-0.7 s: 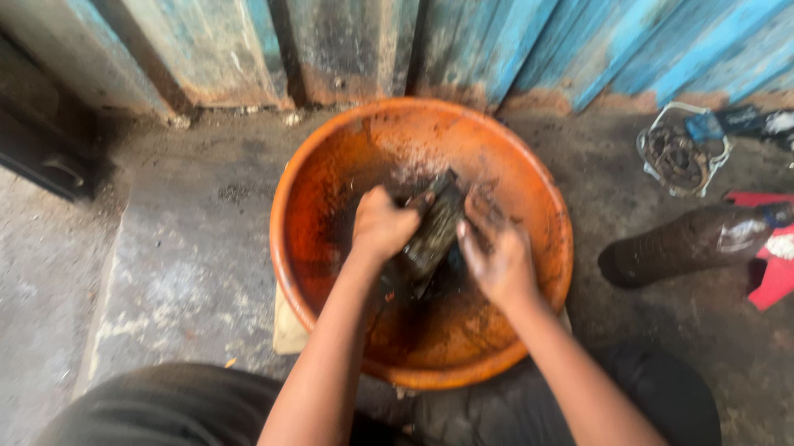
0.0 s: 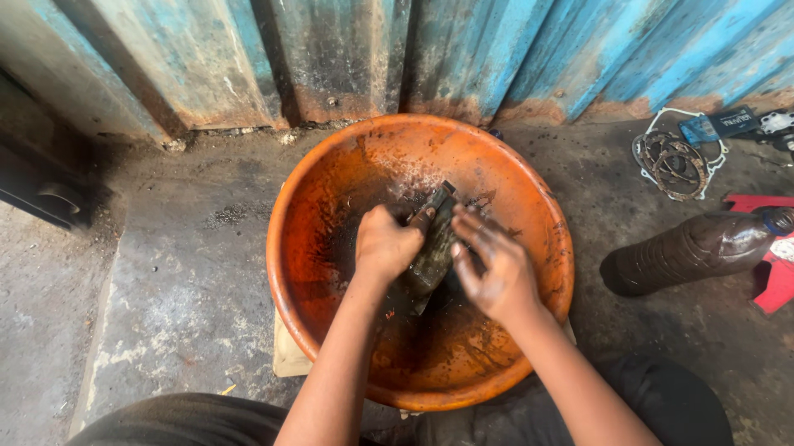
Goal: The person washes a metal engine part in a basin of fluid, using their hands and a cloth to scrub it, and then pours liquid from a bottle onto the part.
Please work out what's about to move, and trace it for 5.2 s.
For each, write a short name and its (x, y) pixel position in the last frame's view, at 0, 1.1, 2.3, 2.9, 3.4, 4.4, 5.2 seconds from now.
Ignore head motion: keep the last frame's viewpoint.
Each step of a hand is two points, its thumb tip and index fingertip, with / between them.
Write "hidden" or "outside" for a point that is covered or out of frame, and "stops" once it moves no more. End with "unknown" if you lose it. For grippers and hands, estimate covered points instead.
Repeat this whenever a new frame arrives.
dark metal engine cover: (431, 248) (428, 246) (438, 241) (439, 243) (437, 243) (438, 243) (422, 231)
plastic bottle of dark liquid: (692, 251) (692, 251) (684, 248) (620, 164) (581, 165) (618, 202) (626, 230)
left hand: (430, 213)/(418, 217) (419, 217)/(412, 208) (431, 208)/(419, 216) (431, 208)/(424, 214) (431, 208)/(427, 212) (432, 207)/(423, 209) (369, 196)/(374, 207)
right hand: (456, 246)/(455, 221) (453, 245)/(450, 221) (735, 211)/(745, 216) (525, 167)/(546, 141) (484, 210)/(479, 174) (628, 165)/(643, 158) (660, 187)/(688, 171)

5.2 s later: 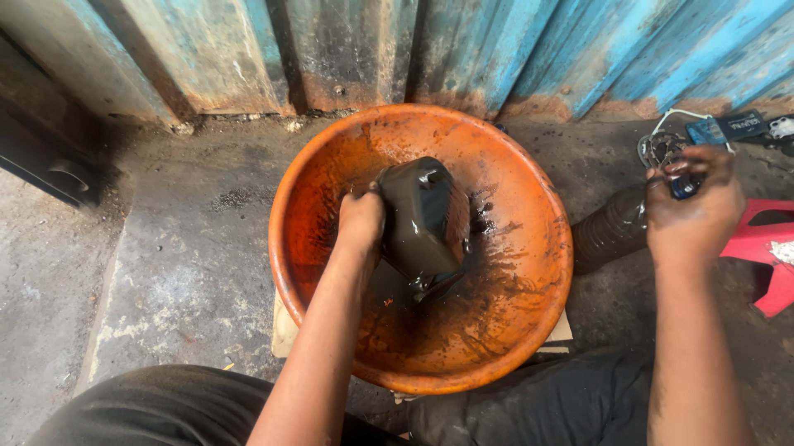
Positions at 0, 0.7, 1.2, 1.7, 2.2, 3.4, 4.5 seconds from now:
dark metal engine cover: (422, 221) (428, 200) (443, 210) (447, 209) (445, 208) (434, 204) (420, 228)
plastic bottle of dark liquid: (623, 223) (615, 223) (637, 142) (630, 124) (590, 115) (583, 148) (666, 255)
left hand: (371, 184)/(376, 196) (365, 196)/(387, 188) (379, 202)/(402, 197) (381, 200)/(402, 198) (385, 204)/(407, 196) (372, 207)/(398, 198) (362, 199)/(370, 207)
right hand: (658, 180)/(685, 165) (623, 182)/(631, 173) (526, 177)/(528, 132) (512, 186)/(513, 149) (494, 156)/(493, 125) (518, 152)/(520, 119) (734, 220)/(755, 214)

